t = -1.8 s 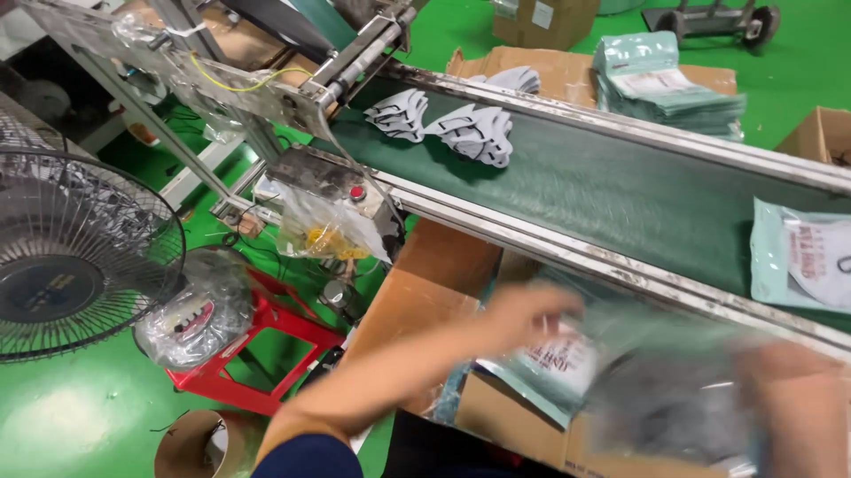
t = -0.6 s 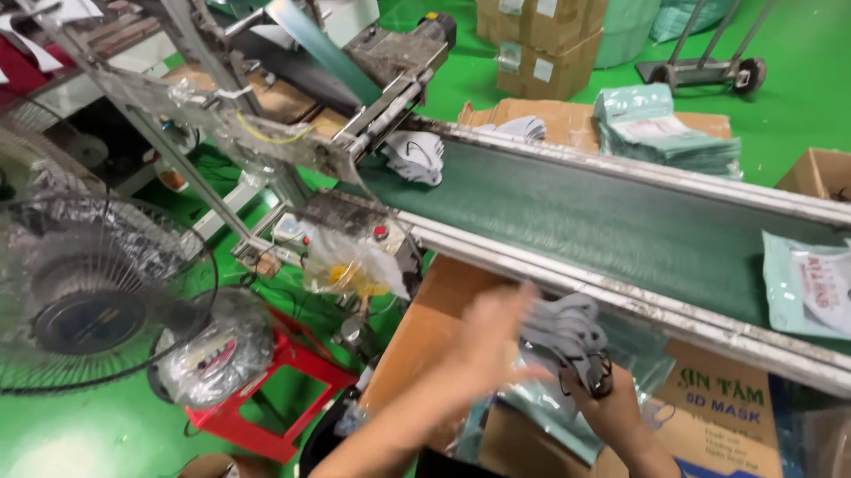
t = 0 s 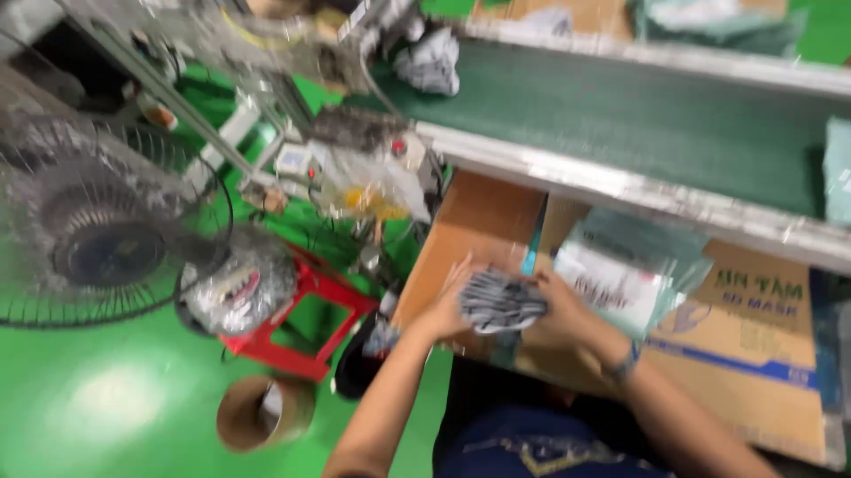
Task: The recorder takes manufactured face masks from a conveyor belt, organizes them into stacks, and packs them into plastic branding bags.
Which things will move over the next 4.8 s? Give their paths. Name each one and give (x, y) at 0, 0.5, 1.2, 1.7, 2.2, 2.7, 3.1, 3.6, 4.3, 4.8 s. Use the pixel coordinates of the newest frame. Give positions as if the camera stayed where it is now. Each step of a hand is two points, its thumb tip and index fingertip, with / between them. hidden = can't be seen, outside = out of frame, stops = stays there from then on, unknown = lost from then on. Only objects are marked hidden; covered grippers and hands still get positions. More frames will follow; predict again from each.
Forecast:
stack of grey face masks: (503, 301) (510, 301) (553, 317) (545, 354) (571, 378) (547, 329) (598, 285) hidden hidden (830, 114)
mint printed plastic bag: (614, 272) (614, 272) (614, 272) (614, 272) (599, 255) (621, 309) (646, 280) (646, 397) (636, 383) (816, 121)
left hand: (490, 313)/(486, 269) (506, 327)/(505, 276) (537, 361)/(546, 304) (520, 356)/(536, 323) (538, 370)/(558, 352) (535, 327)/(543, 313) (561, 299)/(573, 292) (604, 373)/(607, 349) (610, 365)/(619, 357) (673, 127)/(672, 65)
right hand: (523, 321)/(516, 277) (512, 334)/(520, 299) (557, 338)/(546, 322) (602, 326)/(600, 317) (599, 302)/(599, 293) (602, 306)/(589, 296) (571, 318)/(581, 273) (624, 380)/(619, 365) (667, 378)/(652, 360) outside

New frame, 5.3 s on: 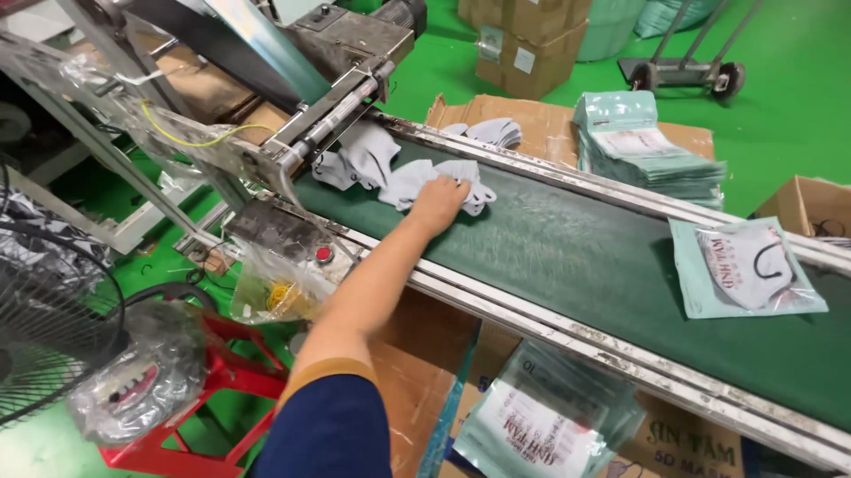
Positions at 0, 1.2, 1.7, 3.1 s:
stack of grey face masks: (441, 186) outside (455, 469) outside
mint printed plastic bag: (539, 418) (539, 418) (539, 418) outside
left hand: (463, 203)/(469, 187) outside/(430, 414) outside/(439, 432) outside/(469, 475)
right hand: (697, 468)/(701, 457) outside/(474, 450) outside/(465, 457) (523, 471)/(513, 452)

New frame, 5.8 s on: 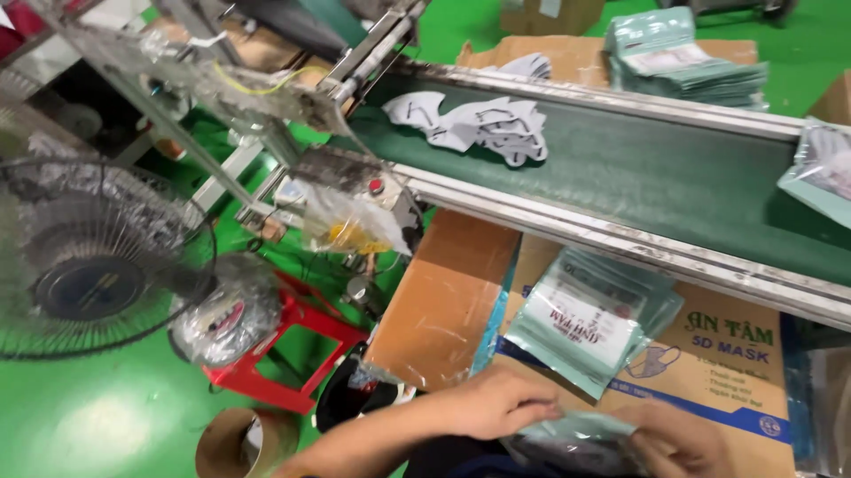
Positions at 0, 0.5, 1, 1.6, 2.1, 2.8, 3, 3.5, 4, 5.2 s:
stack of grey face masks: (578, 451) (771, 187) stops
mint printed plastic bag: (578, 441) (769, 184) stops
stack of grey face masks: (503, 129) (503, 129) (511, 114) (656, 320) (645, 316) (672, 327) (656, 336) (640, 345) (645, 333) (481, 325)
single grey face mask: hidden hidden hidden (476, 142) (561, 202) (571, 323) (588, 316) (566, 327) hidden hidden
left hand: (553, 417)/(545, 414) (530, 134)/(566, 118) (528, 129)/(545, 120) (497, 137)/(496, 123) (520, 179)/(528, 185) (565, 289)/(587, 290) (590, 306)/(599, 287) (589, 297)/(583, 286) (582, 314)/(604, 295) (471, 339)/(475, 320)

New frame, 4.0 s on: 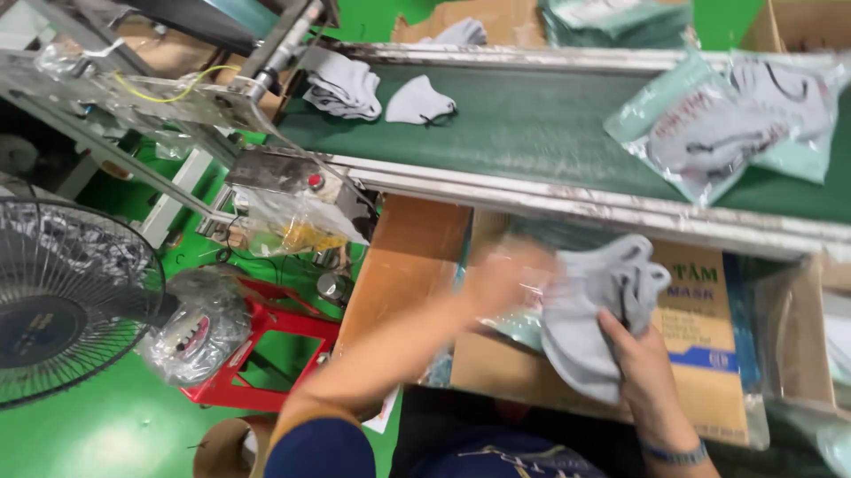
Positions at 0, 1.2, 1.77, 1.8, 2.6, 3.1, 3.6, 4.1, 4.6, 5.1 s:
stack of grey face masks: (598, 312) (420, 337) (414, 346) (414, 346) (429, 339) (496, 398) (497, 398) (451, 342) (468, 314) hidden
mint printed plastic bag: (519, 299) (519, 299) (519, 299) (519, 299) (519, 299) (519, 299) (508, 283) (508, 325) (505, 304) (478, 402)
left hand: (537, 300)/(556, 277) (425, 346)/(430, 324) (425, 343)/(419, 317) (424, 340)/(418, 319) (461, 399)/(458, 341) (500, 401)/(513, 331) (510, 399)/(521, 368) (483, 338)/(488, 319) (512, 334)/(514, 311) (555, 404)/(567, 384)
right hand: (603, 316)/(604, 295) (461, 368)/(459, 292) (438, 360)/(429, 306) (438, 359)/(430, 306) (453, 383)/(455, 333) (531, 342)/(532, 338) (509, 312)/(503, 298) (530, 313)/(527, 294) (501, 338)/(501, 294) (533, 381)/(532, 336)

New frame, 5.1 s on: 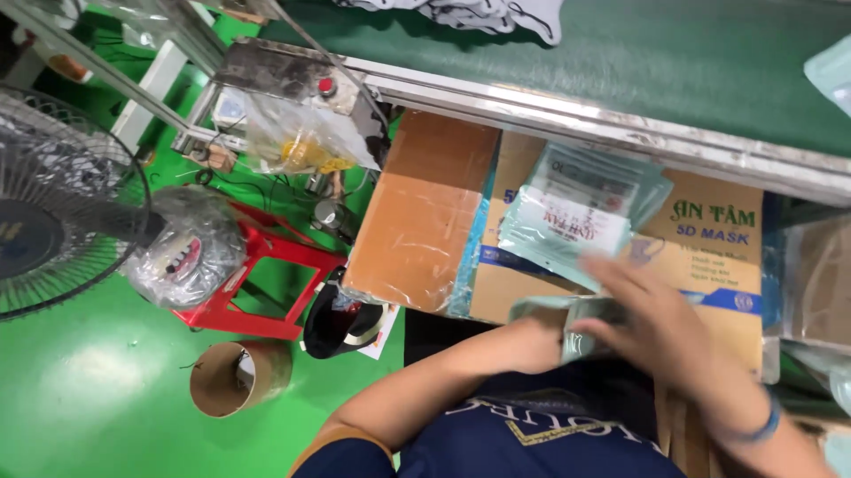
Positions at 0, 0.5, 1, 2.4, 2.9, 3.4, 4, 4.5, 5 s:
mint printed plastic bag: (565, 332) (582, 317) (591, 320) outside outside outside outside hidden hidden
single grey face mask: (540, 19) (540, 19) (540, 19) (540, 19) outside outside hidden hidden hidden
stack of grey face masks: (472, 13) (472, 13) (472, 13) (472, 13) (472, 13) outside (601, 283) (496, 239) (476, 273)
left hand: (587, 340)/(600, 321) (557, 311)/(557, 299) (562, 314)/(565, 301) (575, 49)/(589, 18) outside (490, 28)/outside (589, 292)/(575, 237) (488, 279)/(487, 252) (462, 292)/(452, 248)
right hand: (580, 316)/(584, 270) (592, 313)/(581, 302) (603, 316)/(594, 301) outside unknown

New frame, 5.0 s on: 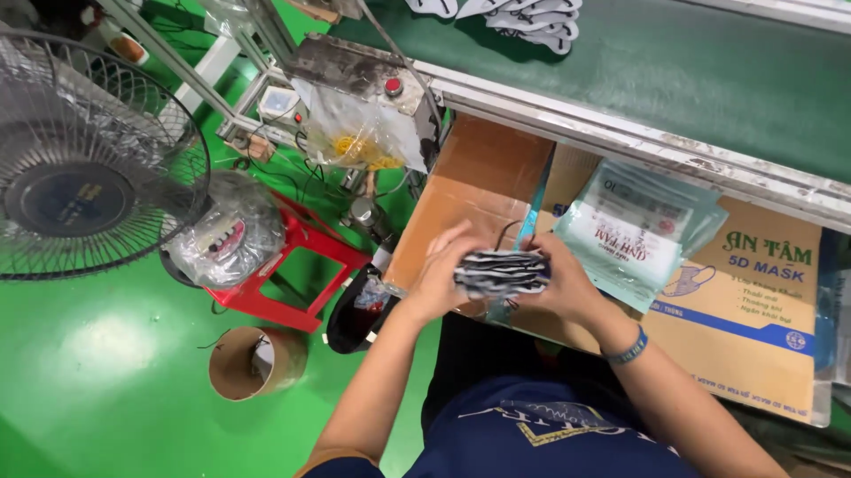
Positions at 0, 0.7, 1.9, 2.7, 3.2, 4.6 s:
stack of grey face masks: (503, 272) (510, 280) (548, 315) (553, 293) (614, 239) (623, 381)
mint printed plastic bag: (628, 232) (628, 232) (628, 232) (626, 284) (657, 225) (624, 362)
left hand: (486, 289)/(482, 244) (509, 305)/(498, 240) (532, 313)/(549, 256) (542, 294)/(551, 272) (566, 271)/(576, 251) (602, 344)/(599, 334)
right hand: (513, 294)/(523, 246) (510, 297)/(521, 267) (602, 280)/(605, 271) (607, 266)/(594, 251) (581, 291)/(582, 247) (642, 352)/(638, 337)

